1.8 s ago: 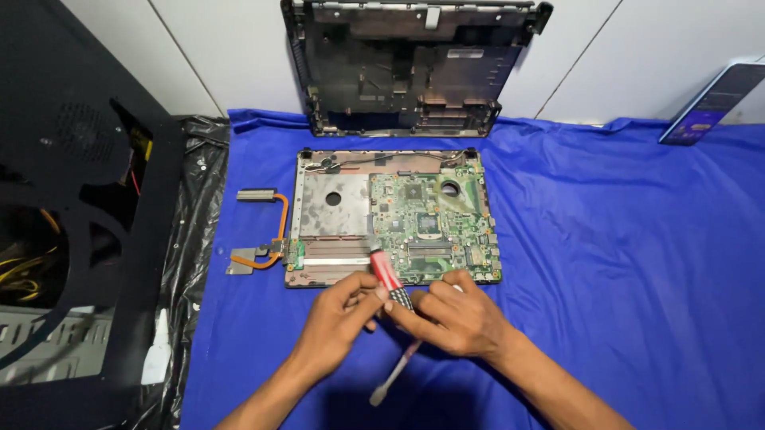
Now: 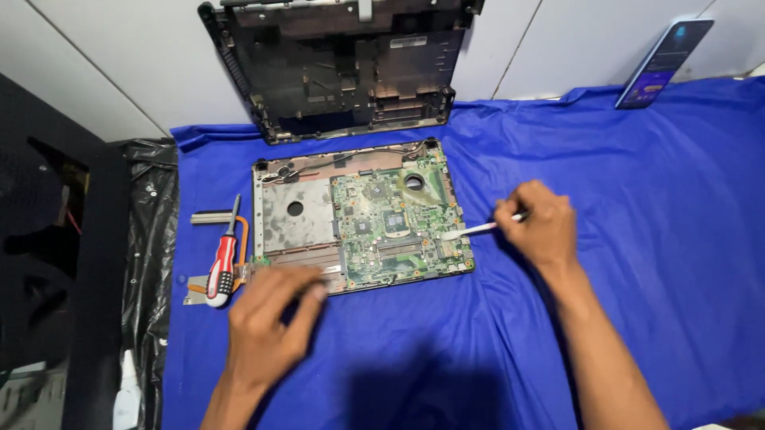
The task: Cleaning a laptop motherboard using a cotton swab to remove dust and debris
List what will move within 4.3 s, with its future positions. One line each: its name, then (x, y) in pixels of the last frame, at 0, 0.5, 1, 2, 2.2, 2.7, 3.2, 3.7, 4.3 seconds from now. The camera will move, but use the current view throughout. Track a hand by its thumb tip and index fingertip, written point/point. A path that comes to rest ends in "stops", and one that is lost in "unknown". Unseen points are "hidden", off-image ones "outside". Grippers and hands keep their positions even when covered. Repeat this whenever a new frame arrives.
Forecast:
white and pink toothbrush: (488, 226) (482, 229) (481, 231) (492, 224) (489, 235) (490, 240) (467, 237) (483, 220) (494, 216)
right hand: (506, 202)/(515, 210) (490, 206)/(507, 215) (483, 206)/(502, 216) (505, 199)/(517, 208) (500, 206)/(512, 217) (501, 208)/(511, 216) (480, 201)/(497, 213) (499, 190)/(511, 199) (502, 190)/(511, 181)

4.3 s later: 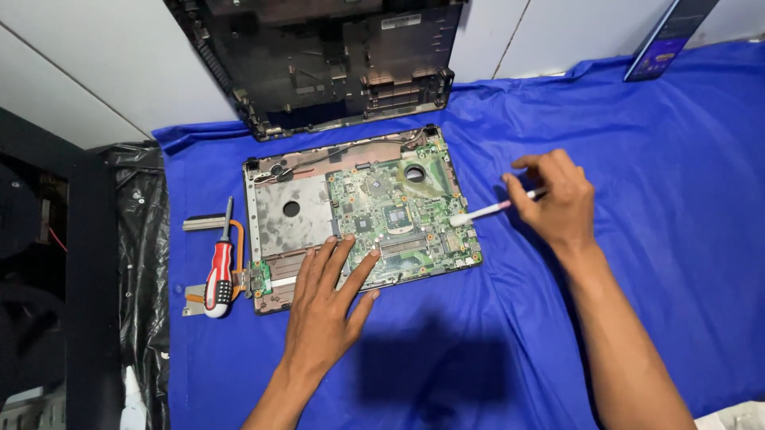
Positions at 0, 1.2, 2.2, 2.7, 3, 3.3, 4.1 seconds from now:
white and pink toothbrush: (500, 205) (468, 197) (480, 159) (524, 205) (505, 212) (514, 218) (491, 245)
right hand: (507, 178)/(517, 168) (465, 201)/(483, 197) (509, 181)/(487, 160) (548, 191)/(544, 193) (523, 185)/(511, 174) (532, 189)/(518, 182) (509, 202)/(498, 200)

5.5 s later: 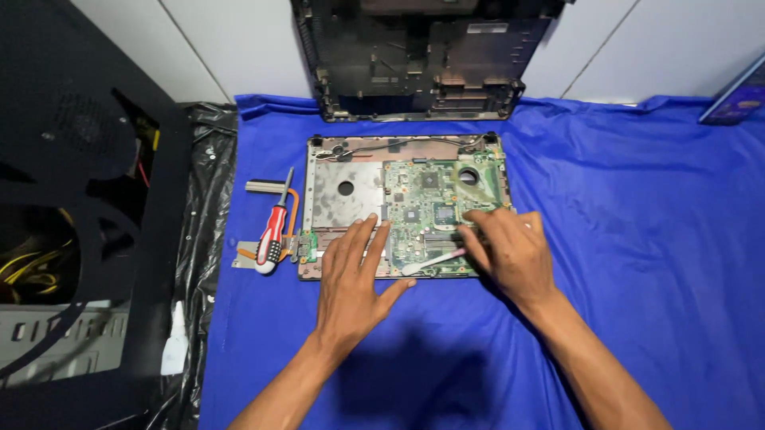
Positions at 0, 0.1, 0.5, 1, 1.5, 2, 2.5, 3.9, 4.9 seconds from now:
white and pink toothbrush: (449, 256) (459, 237) (448, 242) (453, 223) (454, 219) (448, 205) (423, 206) (434, 179) (451, 199)
right hand: (461, 226)/(465, 215) (479, 208)/(486, 196) (456, 222)/(468, 206) (465, 213)/(482, 210) (463, 220)/(476, 217) (463, 209)/(458, 206) (434, 238)/(425, 211) (440, 194)/(440, 188) (479, 210)/(458, 200)

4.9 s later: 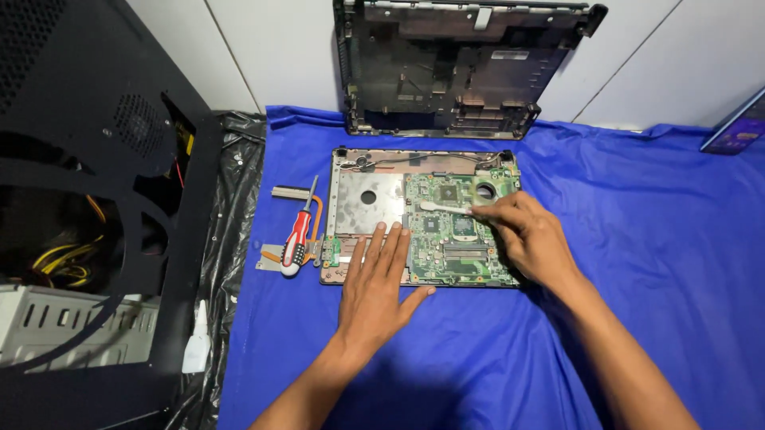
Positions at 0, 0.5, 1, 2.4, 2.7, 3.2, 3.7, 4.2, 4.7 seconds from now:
white and pink toothbrush: (469, 211) (489, 223) (536, 235) (497, 214) (496, 209) (478, 231) (470, 258) (537, 268) (538, 243)
right hand: (495, 223)/(475, 212) (511, 231)/(506, 226) (561, 231)/(564, 231) (514, 206)/(526, 207) (510, 214)/(513, 212) (485, 232)/(508, 241) (479, 259)/(502, 259) (558, 247)/(572, 255) (566, 217)/(581, 241)

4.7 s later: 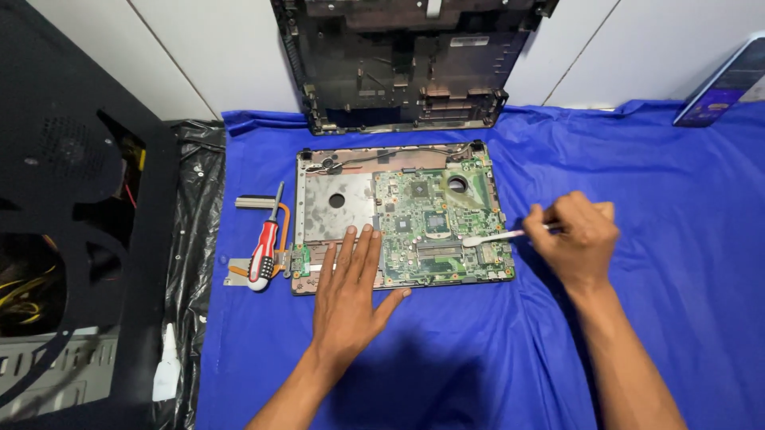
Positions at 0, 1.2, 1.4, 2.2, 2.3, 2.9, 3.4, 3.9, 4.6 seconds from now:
white and pink toothbrush: (513, 234) (512, 220) (523, 214) (536, 233) (538, 238) (533, 253) (537, 246) (542, 241) (525, 236)
right hand: (540, 205)/(555, 230) (537, 199)/(548, 213) (546, 195)/(558, 206) (559, 208)/(571, 219) (561, 213)/(570, 223) (550, 227)/(556, 235) (554, 217)/(560, 225) (552, 211)/(562, 219) (539, 205)/(551, 217)

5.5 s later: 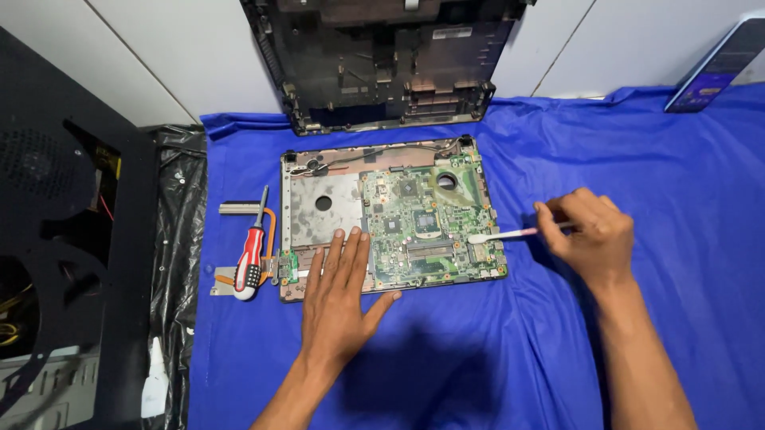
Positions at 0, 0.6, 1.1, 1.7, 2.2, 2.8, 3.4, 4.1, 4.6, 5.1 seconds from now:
white and pink toothbrush: (521, 233) (526, 241) (530, 252) (534, 254) (510, 263) (460, 269) (428, 254) (410, 219) (402, 225) (398, 210)
right hand: (540, 202)/(549, 215) (537, 214)/(563, 232) (550, 225)/(564, 234) (565, 217)/(576, 229) (545, 226)/(557, 238) (483, 231)/(502, 248) (441, 237)/(473, 247) (430, 232)/(418, 215) (417, 253)/(401, 226) (417, 234)/(403, 213)

